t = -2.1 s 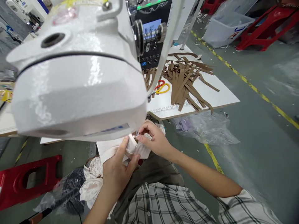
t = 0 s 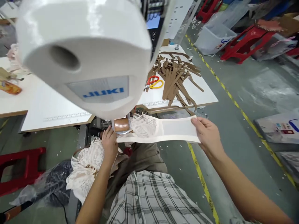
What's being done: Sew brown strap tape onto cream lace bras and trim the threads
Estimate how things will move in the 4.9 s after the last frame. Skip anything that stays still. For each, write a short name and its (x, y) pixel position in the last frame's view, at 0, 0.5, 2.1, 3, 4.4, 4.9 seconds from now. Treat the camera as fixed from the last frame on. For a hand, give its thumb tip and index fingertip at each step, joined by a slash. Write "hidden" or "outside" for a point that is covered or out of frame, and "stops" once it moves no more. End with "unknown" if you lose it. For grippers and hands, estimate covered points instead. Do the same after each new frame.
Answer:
cream lace bra with brown straps: (145, 129) (134, 133) (142, 128) stops
cream lace bra with brown straps: (88, 169) (88, 169) (178, 179) (141, 148) (135, 159) (142, 157)
left hand: (117, 139)/(120, 132) (139, 138)/(138, 130) (154, 167)/(158, 164) (121, 150)/(121, 155) (130, 148)/(133, 148) (126, 151)/(130, 152)
right hand: (190, 120)/(186, 122) (140, 123)/(142, 118) unknown

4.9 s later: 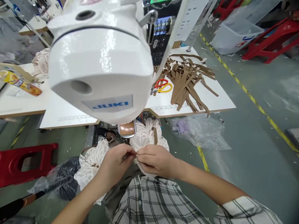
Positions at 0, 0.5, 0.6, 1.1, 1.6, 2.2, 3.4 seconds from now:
cream lace bra with brown straps: (147, 162) (143, 159) (142, 159) (141, 155) (141, 155) (137, 155) (134, 142)
left hand: (131, 154)/(135, 156) (133, 146)/(135, 147) (132, 147)/(134, 150) (134, 150)/(138, 148) (135, 149)/(138, 148) (135, 147)/(134, 151) (114, 138)/(127, 133)
right hand: (141, 159)/(139, 165) (139, 151)/(134, 154) (139, 152)/(133, 156) (143, 141)/(147, 147) (142, 147)/(143, 152) (140, 149)/(140, 153) (135, 132)/(130, 127)

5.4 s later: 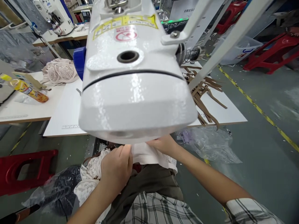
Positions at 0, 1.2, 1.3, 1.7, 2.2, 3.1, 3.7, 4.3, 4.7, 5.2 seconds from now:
cream lace bra with brown straps: (147, 154) (140, 177) (140, 176) (147, 180) (150, 171) (147, 179) (142, 179) (139, 179) (147, 175) (144, 174)
red and yellow scissors: (173, 100) (173, 100) (173, 100) (173, 100) (173, 100) (164, 178) (149, 182) (143, 178) (163, 159) hidden
left hand: (128, 151)/(131, 144) (121, 162)/(123, 164) (126, 161)/(129, 163) (128, 162)/(133, 163) (130, 157)/(130, 165) (128, 160)/(131, 165) (127, 161)/(129, 167) (128, 158)/(129, 165) (122, 157)/(125, 156) (123, 158)/(125, 160)

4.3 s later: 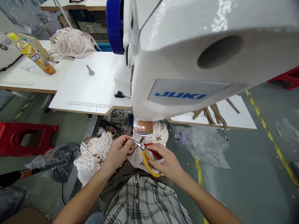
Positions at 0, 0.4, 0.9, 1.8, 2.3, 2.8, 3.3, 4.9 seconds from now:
cream lace bra with brown straps: (141, 158) (148, 156) (146, 155) (157, 137) (156, 136) (159, 135) (156, 136) (153, 146)
red and yellow scissors: (149, 156) (171, 143) hidden hidden hidden hidden hidden hidden
left hand: (133, 138)/(133, 145) (127, 137)/(129, 137) (128, 138)/(129, 140) (142, 131)/(144, 125) (142, 130)/(143, 125) (142, 131)/(143, 125) (141, 131)/(141, 125) (151, 154)/(147, 137)
right hand: (149, 159)/(145, 148) (169, 141)/(168, 134) (154, 153)/(149, 143) (152, 111)/(153, 113) unknown

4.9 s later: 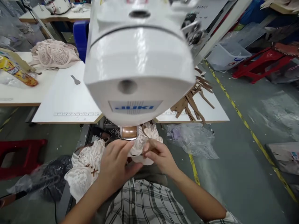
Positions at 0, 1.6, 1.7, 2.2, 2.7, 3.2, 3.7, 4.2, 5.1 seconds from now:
cream lace bra with brown straps: (139, 149) (148, 165) (144, 165) (141, 164) (137, 154) (143, 160) (137, 153) (135, 150) (131, 155)
left hand: (138, 157)/(133, 142) (146, 153)/(148, 160) (133, 142)/(136, 152) (65, 126)/(65, 127) (99, 136)/(101, 143) (138, 158)/(136, 168) (137, 152)/(145, 153) (142, 165)/(139, 172) (137, 152)/(137, 148)
right hand: (145, 152)/(144, 153) (152, 167)/(150, 159) (148, 166)/(150, 172) (160, 163)/(159, 167) (148, 149)/(145, 150) (139, 159)/(141, 163) (140, 149)/(139, 150) (143, 171)/(140, 164) (140, 153)/(137, 154)

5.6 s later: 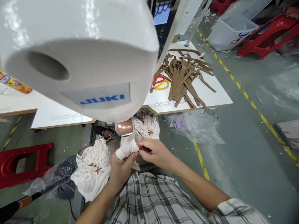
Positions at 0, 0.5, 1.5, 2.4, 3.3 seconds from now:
cream lace bra with brown straps: (129, 148) (130, 143) (133, 140) (111, 137) (116, 136)
left hand: (137, 152)/(138, 153) (137, 149)/(138, 149) (141, 144)/(138, 150) (118, 169)/(107, 136) (125, 144)/(126, 128)
right hand: (142, 152)/(141, 154) (144, 147)/(142, 149) (142, 145)/(144, 148) (130, 131)/(135, 132) (130, 124)/(127, 127)

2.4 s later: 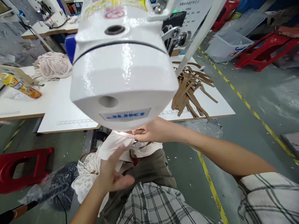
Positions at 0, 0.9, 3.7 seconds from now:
cream lace bra with brown straps: (119, 144) (123, 143) (130, 143)
left hand: (126, 178)/(116, 144) (131, 152)/(133, 135) (136, 147)/(128, 132)
right hand: (138, 139)/(143, 140) (137, 132)/(134, 135) unknown

